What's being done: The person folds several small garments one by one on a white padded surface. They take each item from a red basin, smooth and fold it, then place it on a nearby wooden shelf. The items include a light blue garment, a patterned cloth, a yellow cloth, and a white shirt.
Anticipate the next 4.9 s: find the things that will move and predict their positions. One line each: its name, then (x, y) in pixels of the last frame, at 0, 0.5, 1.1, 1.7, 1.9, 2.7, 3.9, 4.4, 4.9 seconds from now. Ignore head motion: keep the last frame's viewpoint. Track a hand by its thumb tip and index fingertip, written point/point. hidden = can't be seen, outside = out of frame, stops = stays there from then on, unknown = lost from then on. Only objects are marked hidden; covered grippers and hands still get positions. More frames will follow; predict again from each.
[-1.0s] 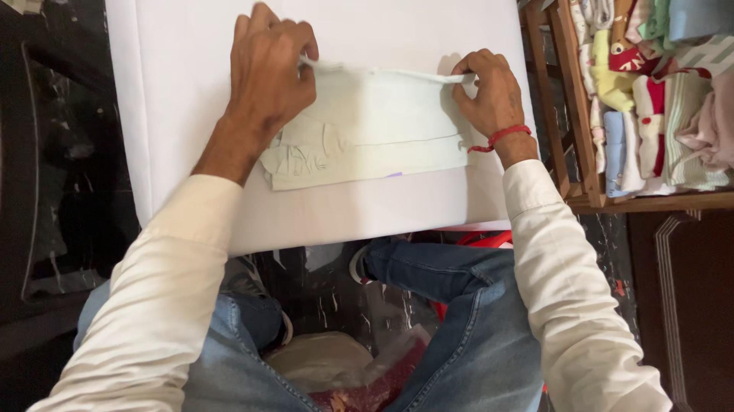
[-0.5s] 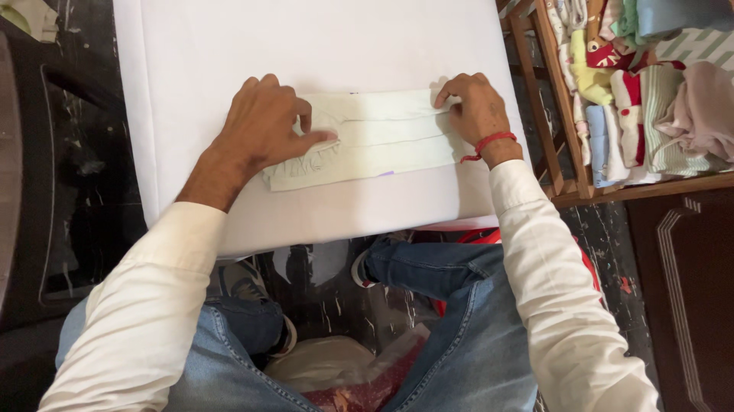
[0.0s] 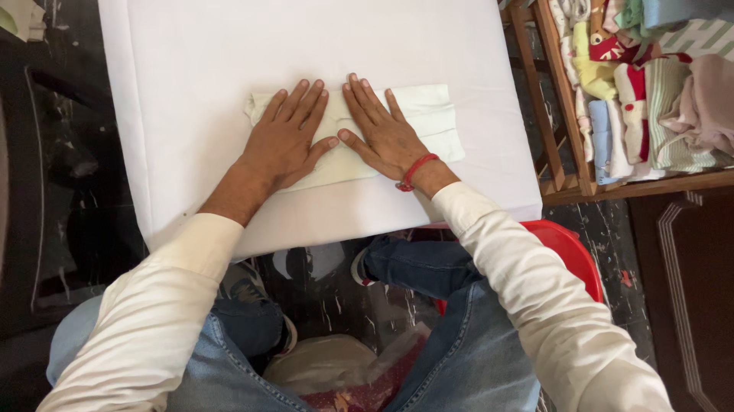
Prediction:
pale mint baby shirt with rainbow print: (347, 137) (347, 137) (353, 134) (355, 136) (339, 135) (332, 136) (310, 130) (305, 137) (305, 137)
left hand: (336, 140)/(324, 93) (332, 142)/(321, 94) (341, 134)/(320, 88) (358, 119)/(365, 93) (394, 115)/(406, 79) (406, 107)/(411, 95) (281, 109)/(280, 91) (306, 127)/(290, 84) (307, 146)/(285, 100)
right hand: (340, 133)/(347, 85) (408, 107)/(432, 75) (428, 107)/(457, 104) (419, 111)/(439, 103) (406, 118)/(419, 108) (428, 172)/(429, 137) (284, 173)/(282, 148) (312, 112)/(317, 80) (306, 134)/(325, 91)

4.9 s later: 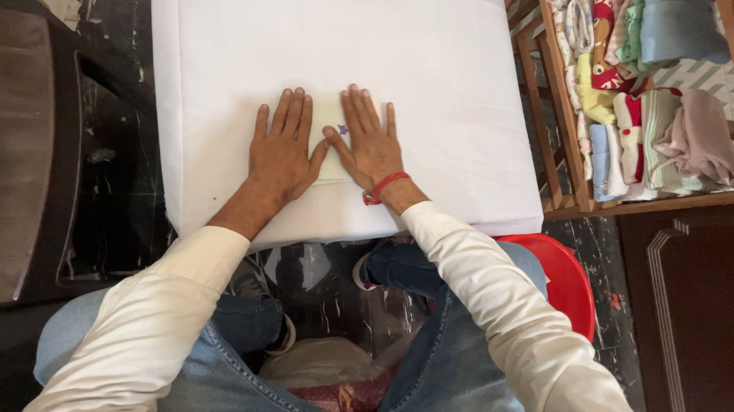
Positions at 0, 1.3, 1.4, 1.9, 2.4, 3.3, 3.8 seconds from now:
pale mint baby shirt with rainbow print: (328, 135) (328, 135) (328, 135) (324, 124) (343, 134) stops
left hand: (325, 144)/(307, 98) (286, 88)/(283, 66) (281, 80)/(281, 68) (283, 70)/(303, 100) (294, 82)/(311, 100) (335, 155)/(316, 108) (342, 169)/(306, 94)
right hand: (325, 132)/(346, 92) (315, 182)/(311, 147) (309, 186)/(302, 161) (327, 151)/(323, 131) (394, 101)/(380, 111) (329, 152)/(360, 111) (346, 132)/(383, 94)

